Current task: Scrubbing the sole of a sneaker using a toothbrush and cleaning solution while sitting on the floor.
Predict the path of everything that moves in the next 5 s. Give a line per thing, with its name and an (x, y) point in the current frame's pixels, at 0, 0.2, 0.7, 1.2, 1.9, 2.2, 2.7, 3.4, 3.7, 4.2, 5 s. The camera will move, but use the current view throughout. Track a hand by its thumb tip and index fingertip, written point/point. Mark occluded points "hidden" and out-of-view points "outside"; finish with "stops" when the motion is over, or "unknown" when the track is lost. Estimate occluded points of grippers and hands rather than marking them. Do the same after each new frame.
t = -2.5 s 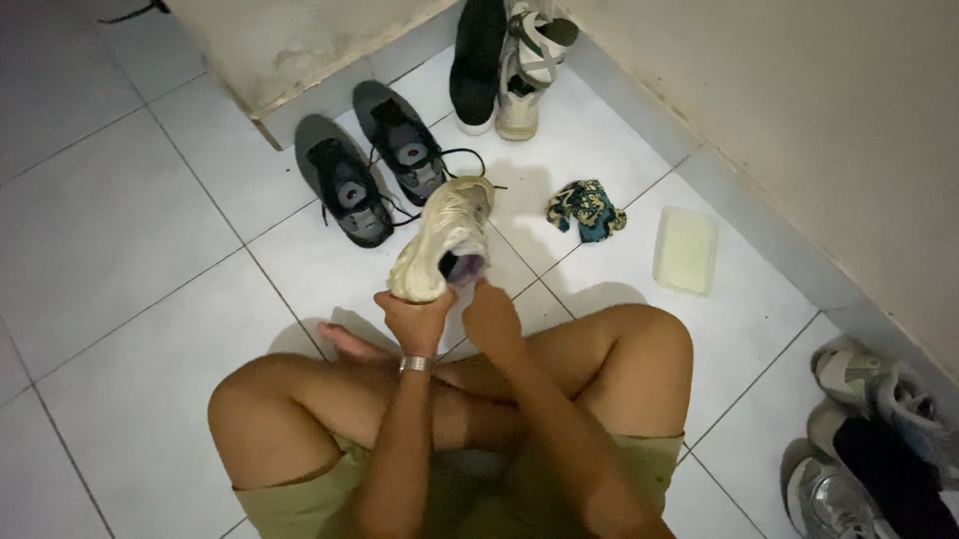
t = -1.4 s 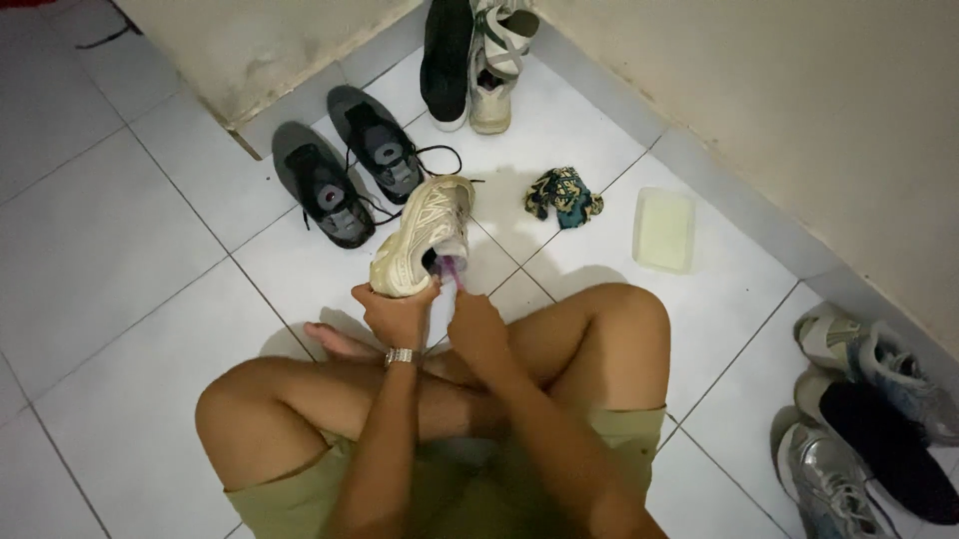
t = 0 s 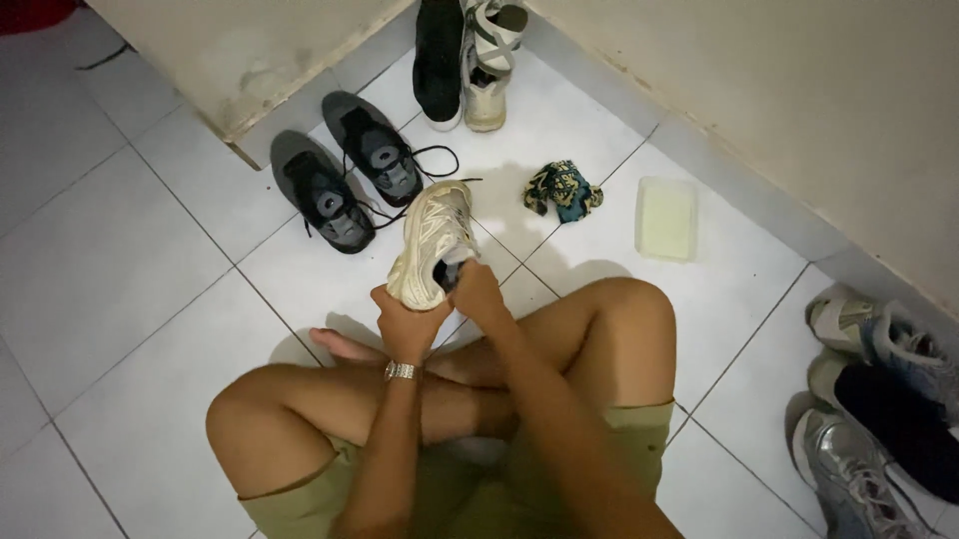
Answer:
pink-purple toothbrush: hidden (460, 287) (461, 285) (461, 307) (453, 297) (457, 287) (445, 283) (464, 283) hidden hidden (467, 284)
left hand: (451, 288)/(395, 287) (452, 293)/(394, 289) (446, 290)/(389, 284) (448, 298)/(385, 274) (441, 293)/(385, 270) (448, 295)/(388, 272) (435, 283)/(383, 277) (448, 295)/(391, 273) (455, 301)/(397, 274) (450, 300)/(394, 277) (440, 294)/(390, 283)
right hand: (454, 290)/(465, 281) (461, 312)/(468, 310) (480, 325)/(476, 302) (480, 359)/(473, 319) (465, 339)/(465, 310) (464, 321)/(465, 299) (456, 332)/(456, 303) (472, 305)/(474, 311) (466, 290)/(471, 298) (470, 299)/(475, 305) (474, 319)/(472, 286)

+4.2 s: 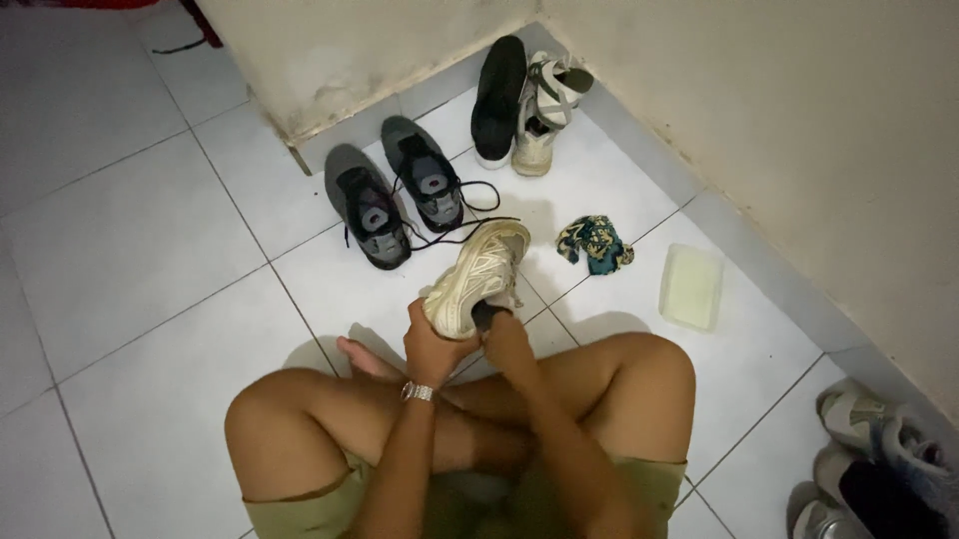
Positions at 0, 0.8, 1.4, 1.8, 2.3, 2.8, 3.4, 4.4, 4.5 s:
pink-purple toothbrush: hidden (493, 314) (477, 338) (493, 334) (494, 312) (464, 312) hidden hidden hidden
left hand: (483, 327)/(430, 297) (470, 320)/(421, 302) (475, 317)/(429, 299) (475, 318)/(429, 293) (466, 308)/(433, 306) (458, 304)/(428, 311) (476, 319)/(437, 318) (488, 344)/(442, 325) (491, 345)/(442, 323)
right hand: (492, 330)/(496, 336) (496, 349)/(497, 317) (493, 375)/(489, 353) (510, 375)/(502, 346) (502, 348)/(502, 332) (471, 339)/(474, 341) (498, 315)/(494, 323) (486, 321)/(476, 327) (487, 316)/(476, 317)

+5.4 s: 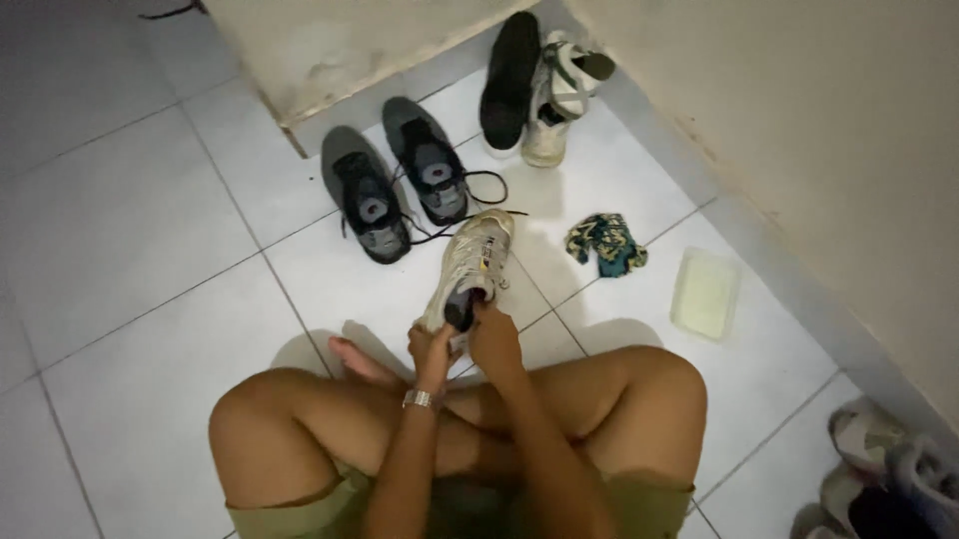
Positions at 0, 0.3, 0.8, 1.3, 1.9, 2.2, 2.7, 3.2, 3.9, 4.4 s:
cream-white sneaker: (472, 271) (468, 274) (470, 274) (473, 271) (482, 280) (482, 282) (480, 282) (452, 268) stops
pink-purple toothbrush: (478, 298) (478, 301) (478, 306) (466, 319) (491, 319) (480, 318) (475, 330) (475, 311) (486, 312) (487, 310)
left hand: (461, 316)/(424, 326) (459, 321)/(427, 325) (459, 321)/(423, 320) (460, 325)/(423, 319) (464, 325)/(426, 318) (467, 327)/(429, 318) (463, 328)/(426, 324) (461, 332)/(410, 320) (487, 314)/(414, 284) (482, 321)/(418, 289)
right hand: (478, 320)/(473, 323) (480, 317)/(480, 333) (489, 329)/(490, 338) (476, 347)/(480, 361) (501, 327)/(499, 343) (504, 340)/(505, 338) (480, 373)/(480, 349) (480, 333)/(477, 338) (494, 350)/(491, 319) (496, 346)/(494, 314)

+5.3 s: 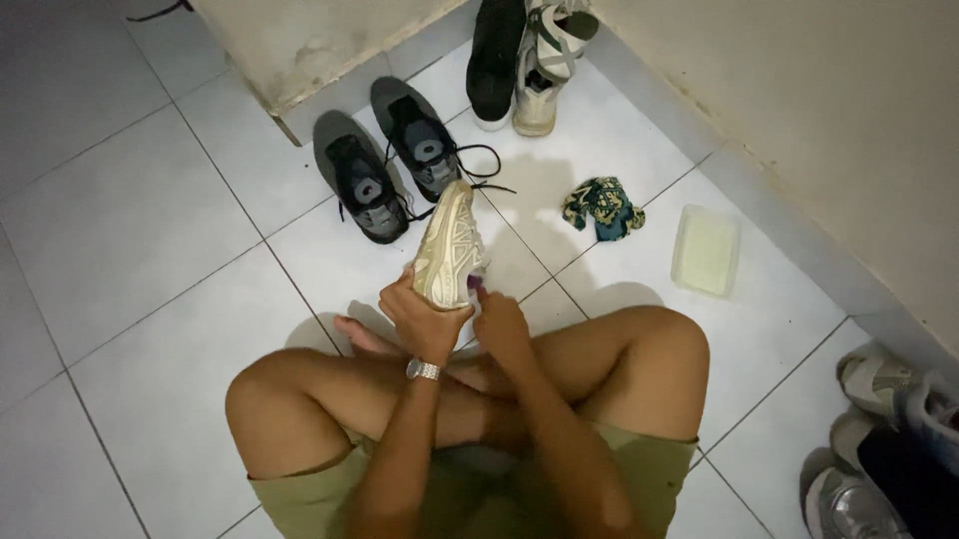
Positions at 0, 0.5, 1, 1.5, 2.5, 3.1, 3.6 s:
pink-purple toothbrush: (477, 284) (474, 283) (480, 290) (477, 294) (484, 269) (501, 284) (513, 278)
left hand: (478, 293)/(414, 271) (476, 290)/(410, 266) (459, 289)/(398, 268) (473, 281)/(406, 256) (479, 274)/(417, 238) (480, 284)/(418, 253) (487, 289)/(424, 260)
right hand: (484, 315)/(481, 291) (481, 310)/(479, 290) (493, 330)/(490, 302) (493, 343)/(491, 313) (498, 303)/(494, 278) (526, 333)/(520, 297) (536, 328)/(529, 290)

